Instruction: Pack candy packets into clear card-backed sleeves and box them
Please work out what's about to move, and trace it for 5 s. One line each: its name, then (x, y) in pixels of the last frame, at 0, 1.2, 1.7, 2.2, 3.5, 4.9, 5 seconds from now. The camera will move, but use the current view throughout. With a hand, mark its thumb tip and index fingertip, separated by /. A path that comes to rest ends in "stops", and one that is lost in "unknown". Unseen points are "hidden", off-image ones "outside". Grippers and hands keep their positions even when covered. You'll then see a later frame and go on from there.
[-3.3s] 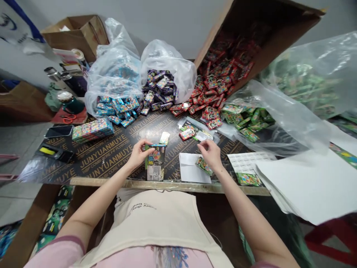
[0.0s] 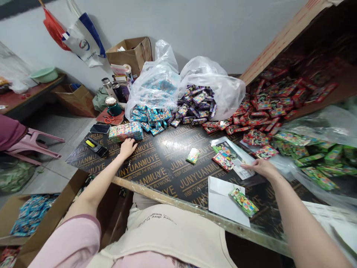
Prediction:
clear card-backed sleeve: (234, 160) (178, 174) (173, 178) (186, 168) (188, 184) (156, 164) (154, 165)
left hand: (139, 144)/(137, 144) (178, 182)/(185, 171) (176, 167)/(177, 172) (179, 171)/(178, 170) (190, 174)/(191, 171) (156, 175)/(157, 158) (163, 182)/(170, 162)
right hand: (239, 159)/(256, 165) (177, 179)/(184, 173) (182, 169)/(185, 157) (183, 181)/(183, 173) (199, 171)/(197, 168) (154, 135)/(161, 124) (158, 137)/(163, 126)

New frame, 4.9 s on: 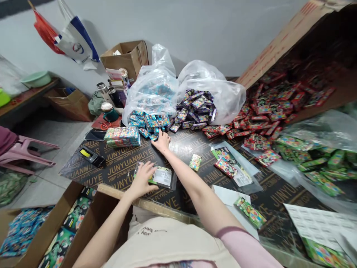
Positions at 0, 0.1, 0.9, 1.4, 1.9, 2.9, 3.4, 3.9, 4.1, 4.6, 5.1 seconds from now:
clear card-backed sleeve: (155, 175) (153, 175) (157, 168) (157, 169) (159, 171) (162, 179) (161, 179) (165, 178) (166, 178) (160, 178) (162, 179)
blue candy packet: (155, 138) (156, 141) (180, 171) (181, 172) (181, 173) hidden hidden hidden hidden hidden hidden
purple candy packet: hidden hidden hidden hidden hidden (182, 153) (191, 174) (183, 179) hidden hidden hidden
red candy packet: (226, 167) (226, 167) (226, 167) (226, 167) (226, 167) (226, 167) (226, 167) (226, 167) (226, 167) (193, 182) (190, 177)
left hand: (156, 186)/(157, 168) (164, 194)/(170, 172) (171, 179)/(175, 156) (174, 181)/(178, 159) (174, 182)/(178, 156) (179, 164)/(176, 158) (177, 189)/(179, 166) (169, 188)/(175, 163) (171, 188)/(177, 163) (196, 183)/(190, 184) (171, 190)/(176, 164)
right hand: (152, 142)/(159, 131) (156, 144)/(161, 132) (182, 181)/(181, 163) (183, 182)/(181, 164) (182, 182)/(178, 163) (182, 152)/(185, 142) (190, 184)/(191, 165) (182, 192)/(186, 168) (198, 178)/(201, 163) (195, 178)/(195, 171) (192, 188)/(193, 170)

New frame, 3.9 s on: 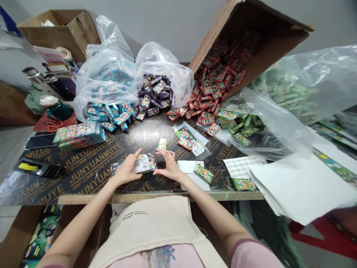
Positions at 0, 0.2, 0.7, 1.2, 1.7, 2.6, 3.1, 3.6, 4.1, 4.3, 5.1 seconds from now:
clear card-backed sleeve: (134, 166) (135, 165) (129, 168) (132, 167) (134, 165) (131, 168) (134, 164) (144, 160) (156, 178) (157, 177) (160, 179)
red candy packet: (186, 144) (186, 144) (161, 162) (159, 159) (153, 160) hidden hidden hidden hidden hidden hidden
light green candy packet: (162, 145) (162, 145) (162, 145) (162, 145) (162, 145) (156, 157) (152, 160) hidden hidden hidden hidden
left hand: (141, 173)/(142, 149) (142, 173)/(144, 149) (161, 162)/(158, 165) (143, 175)/(144, 150) (144, 173)/(142, 147) (153, 163)/(150, 150) (141, 173)/(140, 146) (150, 162)/(141, 144) (150, 153)/(151, 155) (153, 155)/(152, 152) (158, 160)/(156, 161)
right hand: (151, 174)/(153, 151) (164, 158)/(166, 144) (160, 159)/(160, 152) (160, 168)/(159, 152) (155, 166)/(156, 149) (156, 166)/(156, 145) (154, 172)/(153, 149) (160, 154)/(168, 136) (165, 150)/(169, 145) (164, 155)/(166, 148) (184, 156)/(181, 153)

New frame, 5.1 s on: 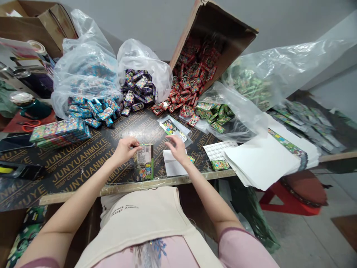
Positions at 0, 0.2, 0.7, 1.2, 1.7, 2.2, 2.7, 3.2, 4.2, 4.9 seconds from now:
clear card-backed sleeve: (144, 162) (145, 163) (146, 162) (141, 162) (141, 162) (130, 155) (127, 156) (133, 163) (131, 163) (126, 164)
green multicoloured candy packet: (190, 160) (190, 160) (190, 160) (189, 160) (187, 159) (186, 159) (187, 159) (185, 159) (180, 158) (180, 158)
small white sticker sheet: (176, 163) (176, 163) (176, 163) (176, 163) (176, 163) (176, 163) (172, 157) (164, 158) stops
left hand: (142, 147)/(141, 149) (143, 147)/(148, 146) (145, 146)/(149, 146) (142, 150)/(142, 149) (145, 147)/(146, 147) (135, 167)/(143, 155) (140, 150)/(145, 143) (136, 148)/(136, 148) (134, 149)/(136, 150) (135, 149)/(130, 151)
right hand: (167, 143)/(165, 141) (180, 146)/(180, 147) (182, 148)/(181, 149) (145, 143)/(149, 144) (142, 143)/(144, 142) (184, 149)/(183, 150) (186, 146)/(187, 148) (148, 135)/(152, 133) (142, 140)/(147, 123) (133, 145)/(128, 125)

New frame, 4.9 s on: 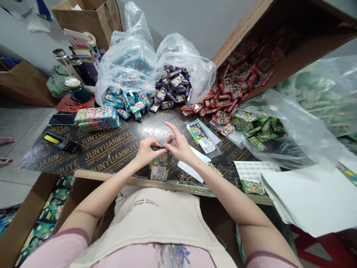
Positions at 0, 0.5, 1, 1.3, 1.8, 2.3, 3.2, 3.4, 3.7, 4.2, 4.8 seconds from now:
clear card-backed sleeve: (160, 163) (154, 156) (95, 114) (99, 112) (96, 113) stops
green multicoloured candy packet: (215, 170) (215, 170) (215, 170) (214, 170) (214, 170) (217, 172) (226, 177) stops
small white sticker sheet: (194, 165) (194, 165) (194, 165) (196, 162) (194, 163) (197, 153) (198, 151) (193, 152) (193, 153) (194, 158) (190, 164)
left hand: (165, 148)/(159, 149) (153, 152)/(153, 150) (107, 122)/(107, 112) (110, 114)/(104, 105) (178, 142)/(173, 139) (195, 149)/(192, 149) (187, 153)/(181, 138) (188, 153)/(179, 138) (186, 152)/(178, 141) (185, 154)/(182, 153) (184, 158)/(178, 157)
right hand: (164, 145)/(164, 123) (176, 136)/(175, 132) (183, 146)/(182, 144) (196, 158)/(199, 149) (204, 159)/(208, 160) (210, 166)/(213, 156) (203, 160)/(214, 146) (203, 162)/(210, 146) (202, 162)/(206, 147) (204, 160)/(201, 158) (210, 172)/(211, 160)

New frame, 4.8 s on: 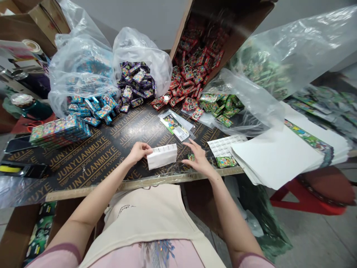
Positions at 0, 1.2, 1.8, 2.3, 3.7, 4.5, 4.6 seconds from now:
clear card-backed sleeve: (175, 126) (175, 124) (134, 150) (130, 159) (139, 159) (136, 162) (137, 162)
small white sticker sheet: (162, 156) (184, 162) stops
left hand: (156, 152)/(151, 153) (162, 146)/(161, 144) (134, 146)/(145, 142) (133, 158)/(139, 148) (131, 149)/(136, 148) (132, 148)/(132, 150) (133, 151)/(133, 153)
right hand: (183, 158)/(183, 147) (185, 126)/(188, 125) (144, 141)/(150, 135) (136, 154)/(133, 141) (144, 138)/(140, 140) (142, 144)/(141, 145) (143, 147)/(142, 146)

